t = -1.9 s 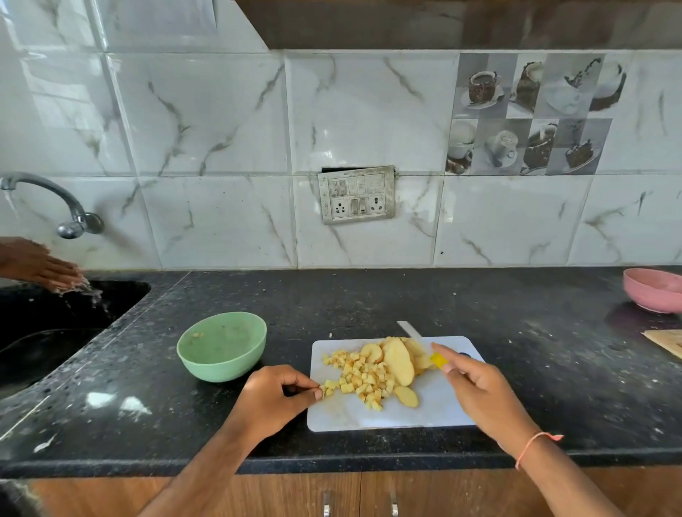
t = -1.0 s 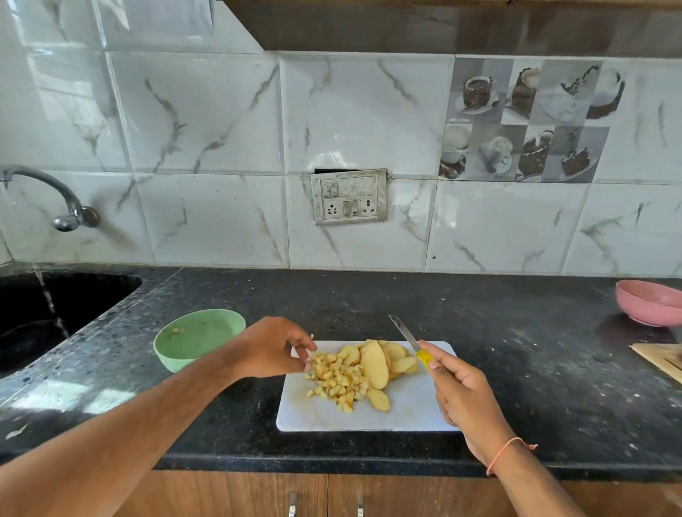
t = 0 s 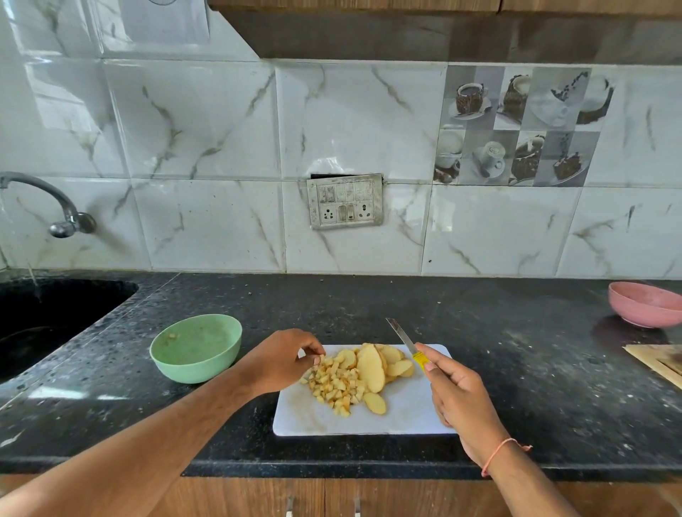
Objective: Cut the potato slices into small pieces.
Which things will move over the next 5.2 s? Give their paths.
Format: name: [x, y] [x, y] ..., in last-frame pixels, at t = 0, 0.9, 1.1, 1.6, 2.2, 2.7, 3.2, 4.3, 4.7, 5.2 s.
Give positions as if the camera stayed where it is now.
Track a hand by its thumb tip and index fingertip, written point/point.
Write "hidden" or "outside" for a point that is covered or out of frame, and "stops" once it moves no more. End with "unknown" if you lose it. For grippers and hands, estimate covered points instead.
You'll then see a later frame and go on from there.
small knife with yellow handle: [412, 349] [414, 345] [414, 346] [416, 345] [362, 370] [303, 386] [328, 385] [311, 388] [307, 410] [307, 396]
small round potato slice: [345, 359] [350, 350] [350, 342] [324, 320] [284, 387] [286, 387] [296, 384] [297, 387] stops
pile of diced potato: [334, 384] [333, 382] [333, 382] [333, 382] [333, 382] [331, 378] [342, 373] [327, 376] stops
left hand: [316, 354]/[326, 355] [354, 360]/[345, 346] [351, 341]/[341, 351] [313, 316]/[328, 308] [292, 405]/[288, 355] [287, 404]/[286, 358] [297, 401]/[290, 355] [299, 403]/[295, 363] [299, 403]/[295, 365] [294, 402]/[289, 361]
right hand: [432, 363]/[420, 342] [433, 363]/[422, 341] [434, 363]/[422, 342] [435, 363]/[424, 341] [375, 387]/[363, 357] [311, 414]/[309, 369] [345, 409]/[335, 365] [322, 410]/[309, 372] [334, 449]/[315, 396] [320, 422]/[312, 374]

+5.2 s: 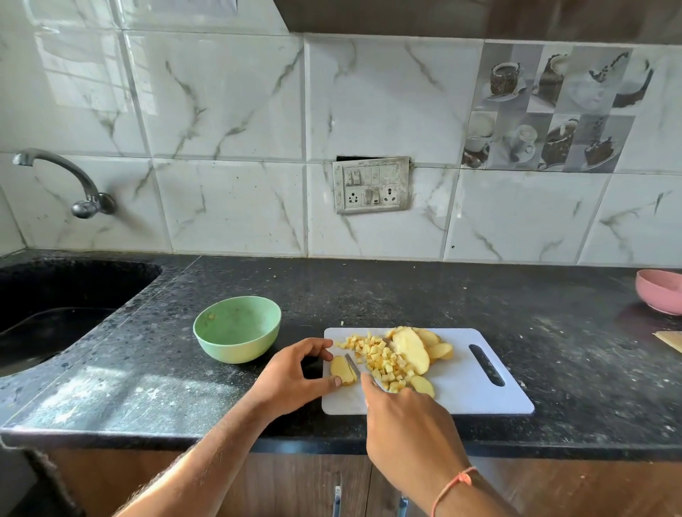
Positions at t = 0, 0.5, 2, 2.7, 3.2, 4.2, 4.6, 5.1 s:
small knife with yellow handle: [360, 376] [348, 368] [346, 365] [359, 396] [352, 370] [354, 390] [384, 374] [391, 364]
left hand: [337, 382]/[328, 343] [338, 381]/[330, 344] [340, 381]/[330, 343] [341, 381]/[331, 345] [340, 381]/[330, 347] [342, 381]/[331, 343] [341, 376]/[340, 335] [337, 382]/[353, 351]
right hand: [376, 401]/[363, 355] [371, 396]/[351, 353] [360, 384]/[347, 345] [392, 429]/[366, 378] [371, 396]/[353, 352] [387, 419]/[362, 372] [401, 395]/[381, 357] [401, 380]/[390, 351]

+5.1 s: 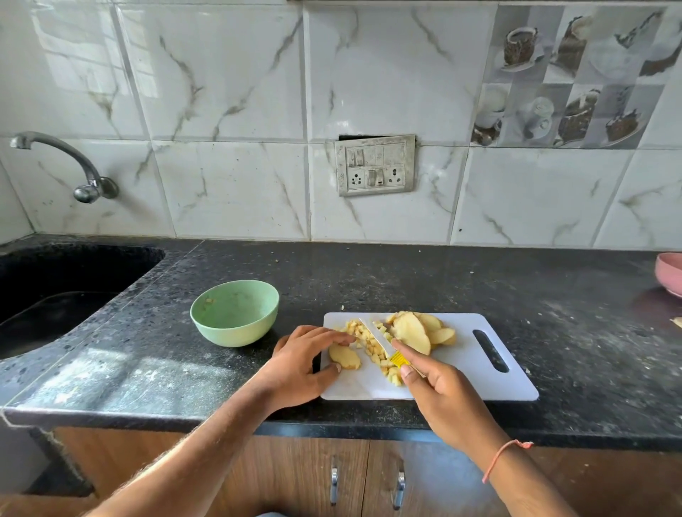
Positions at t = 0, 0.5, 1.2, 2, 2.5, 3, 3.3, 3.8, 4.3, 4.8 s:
small knife with yellow handle: [389, 350] [378, 366] [367, 370] [353, 360] [368, 377] [350, 363] [350, 366] [362, 377] [342, 356] [356, 385]
left hand: [335, 367]/[352, 336] [322, 370]/[335, 339] [320, 362]/[335, 342] [343, 372]/[336, 354] [343, 372]/[336, 354] [340, 371]/[332, 355] stops
right hand: [400, 366]/[388, 337] [391, 381]/[379, 345] [382, 383]/[374, 343] [368, 384]/[357, 343] [394, 414]/[374, 358] [369, 389]/[354, 344] [374, 398]/[355, 351] [388, 410]/[370, 355] [364, 384]/[347, 341] [382, 426]/[362, 367]

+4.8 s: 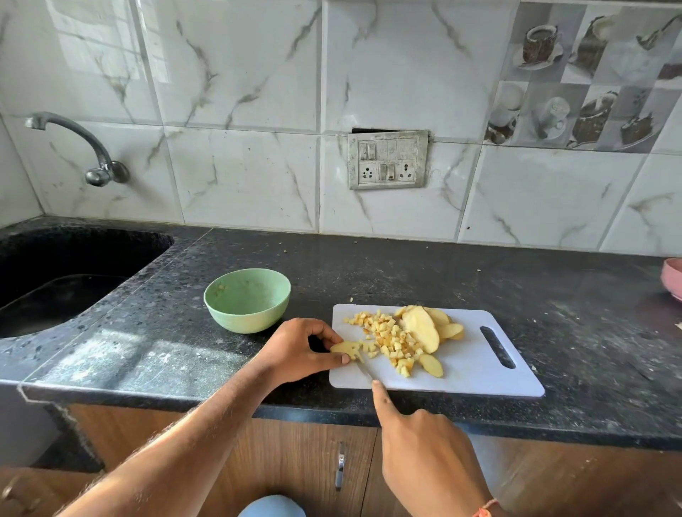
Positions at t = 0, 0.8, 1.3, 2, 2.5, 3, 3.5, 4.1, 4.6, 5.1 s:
small knife with yellow handle: [369, 375] [348, 347] [367, 373] [360, 355] [355, 354] [349, 349] [355, 368] [365, 358] [351, 355] [348, 358]
right hand: [393, 415]/[375, 358] [368, 376]/[353, 332] [391, 411]/[374, 354] [380, 386]/[368, 335] [372, 385]/[361, 335] [367, 381]/[354, 336] [375, 417]/[359, 357] [381, 390]/[371, 336] [368, 388]/[355, 338] [374, 396]/[353, 345]

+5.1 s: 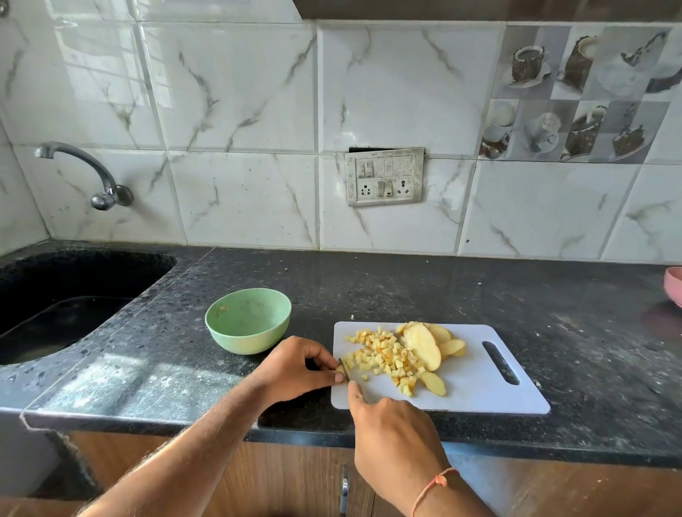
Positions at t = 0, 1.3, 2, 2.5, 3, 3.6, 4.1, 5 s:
small knife with yellow handle: [348, 377] [478, 323] [486, 323] [484, 323] [485, 323] [486, 324] [485, 324] [471, 329]
small round potato slice: [341, 370] [364, 362] hidden hidden hidden hidden hidden hidden
large oval potato slice: [422, 346] [422, 346] [422, 346] [422, 346] [422, 346] [423, 347] [419, 334] [343, 358]
left hand: [342, 379]/[337, 371] [356, 366]/[354, 356] [371, 328]/[384, 327] [374, 348]/[387, 334] [374, 319]/[397, 321] [413, 332]/[431, 322] [406, 316]/[408, 312] [330, 336]/[339, 343]
right hand: [375, 416]/[353, 365] [492, 343]/[485, 316] [497, 344]/[491, 320] [495, 343]/[487, 320] [495, 342]/[489, 320] [495, 341]/[486, 325] [495, 343]/[490, 319] [483, 347]/[470, 331]

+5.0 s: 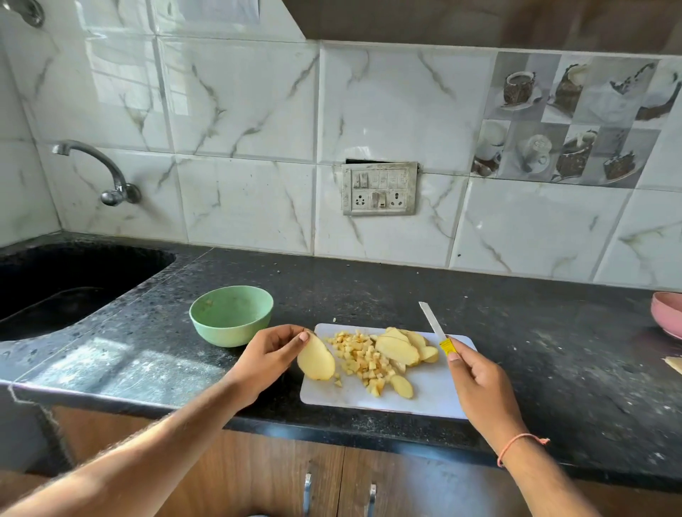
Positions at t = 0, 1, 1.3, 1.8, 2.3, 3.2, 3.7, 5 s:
small knife with yellow handle: [441, 336] [360, 383] [359, 378] [345, 363] [333, 365] [337, 385] [346, 385] [342, 400]
large oval potato slice: [315, 356] [318, 369] stops
left hand: [305, 334]/[313, 342] [318, 341]/[321, 333] [317, 390]/[321, 346] [321, 390]/[313, 358] stops
right hand: [451, 354]/[440, 338] [380, 403]/[371, 379] [375, 390]/[368, 365] [357, 372]/[355, 374] [344, 368]/[340, 353] [359, 408]/[342, 368] [366, 396]/[350, 358] [371, 429]/[350, 375]

